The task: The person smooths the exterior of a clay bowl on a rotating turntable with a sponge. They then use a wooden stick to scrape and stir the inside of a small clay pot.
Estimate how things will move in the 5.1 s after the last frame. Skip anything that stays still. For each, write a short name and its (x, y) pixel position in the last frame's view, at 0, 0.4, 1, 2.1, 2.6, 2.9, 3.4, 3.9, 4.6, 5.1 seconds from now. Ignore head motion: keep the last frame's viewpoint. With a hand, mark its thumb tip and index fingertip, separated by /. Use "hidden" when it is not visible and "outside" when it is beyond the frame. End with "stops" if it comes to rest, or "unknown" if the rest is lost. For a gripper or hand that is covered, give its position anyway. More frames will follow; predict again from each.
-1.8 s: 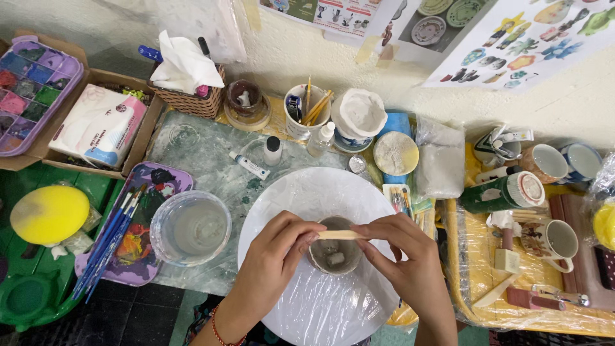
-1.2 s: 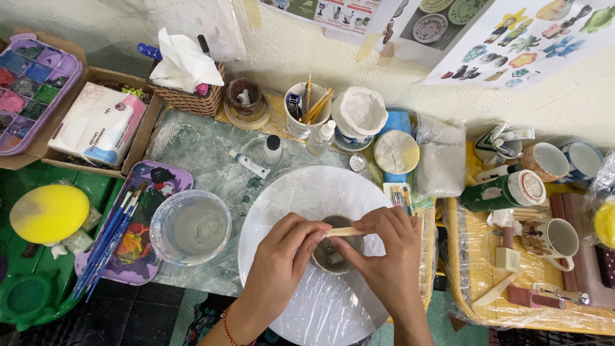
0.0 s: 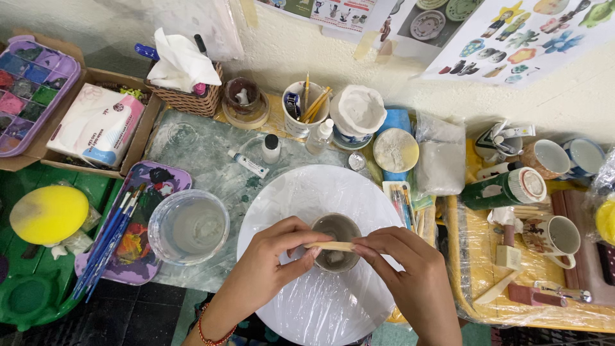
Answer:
flat wooden modeling stick: (338, 246) (338, 242) (336, 236) (337, 244) (330, 242) (326, 234) (338, 240) (341, 242) (395, 244) (374, 237)
left hand: (318, 258)/(329, 239) (320, 252)/(326, 235) (326, 244)/(321, 227) (331, 254)/(323, 240) (339, 253)/(317, 239) (323, 246)/(311, 234) (323, 252)/(329, 232) (332, 251)/(324, 235) (347, 278)/(334, 236) (312, 249)/(302, 214)
right hand: (359, 251)/(361, 240) (356, 247)/(359, 237) (353, 245)/(351, 231) (370, 244)/(354, 239) (357, 244)/(341, 236) (365, 249)/(365, 221) (373, 252)/(373, 238) (366, 259)/(368, 243) (397, 248)/(380, 240) (378, 243)/(369, 226)

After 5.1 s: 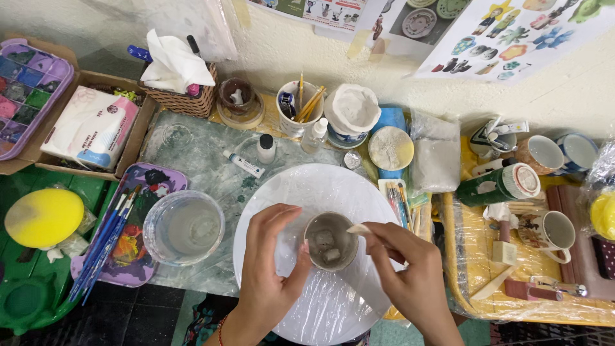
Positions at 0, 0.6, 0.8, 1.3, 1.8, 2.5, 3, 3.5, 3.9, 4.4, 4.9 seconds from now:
flat wooden modeling stick: (370, 234) (349, 242) (347, 243) (350, 241) (351, 242) (379, 236) (380, 236) (387, 233) (376, 231) (380, 232) (384, 231)
left hand: (308, 246)/(297, 211) (299, 249)/(298, 210) (300, 250)/(301, 212) (301, 255)/(311, 219) (305, 256)/(313, 222) stops
right hand: (373, 239)/(365, 222) (341, 246)/(347, 243) (337, 247)/(346, 244) (338, 245)/(340, 238) (352, 251)/(341, 232) (355, 249)/(346, 226) (351, 249)/(351, 227) (356, 248)/(361, 223) (364, 242)/(350, 217) (359, 242)/(350, 226) (351, 250)/(357, 236)

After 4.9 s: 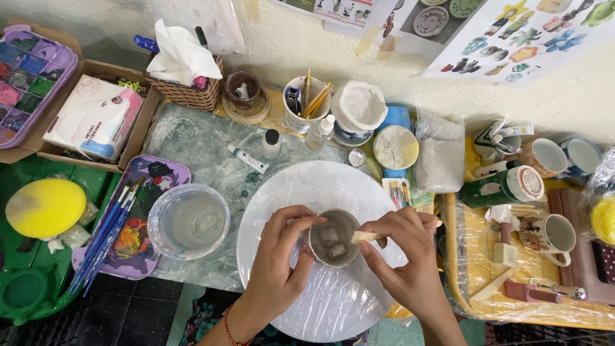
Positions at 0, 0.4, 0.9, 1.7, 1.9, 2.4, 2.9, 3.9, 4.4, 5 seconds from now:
flat wooden modeling stick: (392, 231) (395, 232) (380, 230) (387, 241) (377, 236) (382, 234) (383, 230) (382, 233) (386, 235) (374, 232)
right hand: (358, 248)/(365, 235) (357, 253)/(371, 240) (359, 238)/(351, 225) (352, 255)/(360, 246) (349, 249)/(357, 241) (365, 240)/(357, 218) (360, 239)/(358, 219) (357, 245)/(355, 222) (354, 246)/(354, 225) (362, 243)/(350, 216)

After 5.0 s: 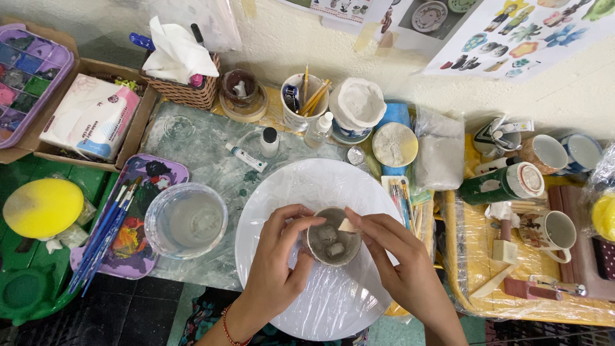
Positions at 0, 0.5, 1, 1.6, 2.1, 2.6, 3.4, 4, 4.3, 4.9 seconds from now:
flat wooden modeling stick: (373, 231) (370, 230) (370, 233) (365, 230) (360, 243) (368, 257) (394, 258) (362, 250) (347, 248) (347, 252)
small gray clay pot: (333, 236) (333, 236) (333, 236) (333, 236) (333, 236) (333, 236) (332, 257) stops
left hand: (308, 252)/(320, 222) (309, 252)/(321, 222) (308, 253)/(320, 223) (307, 253)/(319, 223) (326, 258)/(320, 224) (311, 250)/(309, 233) (356, 295)/(314, 214) (350, 290)/(316, 217) stops
right hand: (361, 242)/(349, 214) (359, 238)/(348, 218) (351, 242)/(344, 221) (366, 240)/(354, 220) (349, 251)/(344, 227) (390, 267)/(388, 253) (441, 259)/(412, 270) (372, 260)/(364, 248) (357, 262)/(345, 244) (342, 261)/(336, 246)

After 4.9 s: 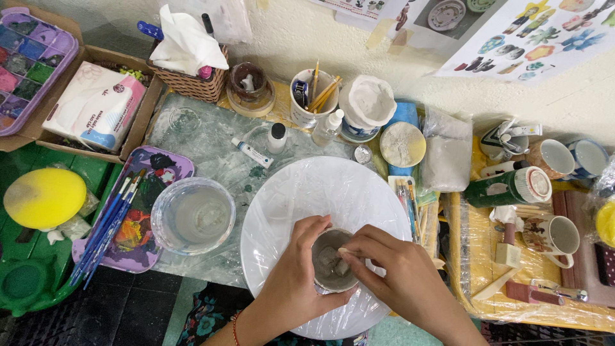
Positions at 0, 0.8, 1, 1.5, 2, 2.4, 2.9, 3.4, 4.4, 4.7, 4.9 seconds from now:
flat wooden modeling stick: (354, 254) (375, 250) (369, 250) (368, 248) (443, 264) (366, 270) (383, 277) (375, 275) (363, 266) (356, 267) (352, 267)
right hand: (348, 263)/(342, 247) (355, 265)/(343, 247) (358, 263)/(340, 235) (354, 259)/(346, 238) (551, 287)/(480, 292) (432, 289)/(392, 286) (458, 301)/(410, 302) (425, 302)/(407, 295) (409, 276)/(386, 279) (396, 270)/(375, 278) (391, 274)/(372, 281)

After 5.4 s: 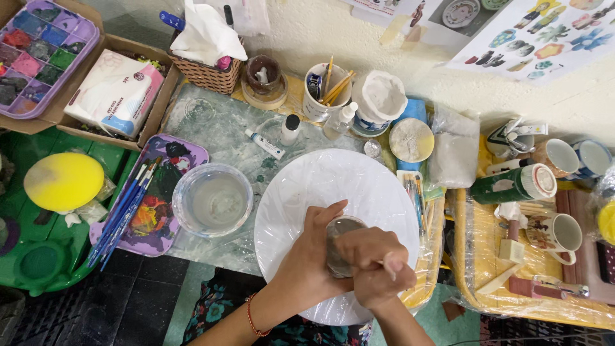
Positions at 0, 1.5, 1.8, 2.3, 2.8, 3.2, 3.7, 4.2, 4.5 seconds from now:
flat wooden modeling stick: (363, 253) (390, 265) (383, 271) (383, 265) (377, 262) (390, 261) (375, 264) stops
right hand: (402, 254)/(379, 263) (452, 299)/(416, 293) (443, 306)/(408, 295) (443, 288)/(410, 291) (428, 282)/(402, 284) (470, 279)/(419, 284) (435, 288)/(398, 283) (428, 293)/(391, 285) (430, 283)/(392, 281)

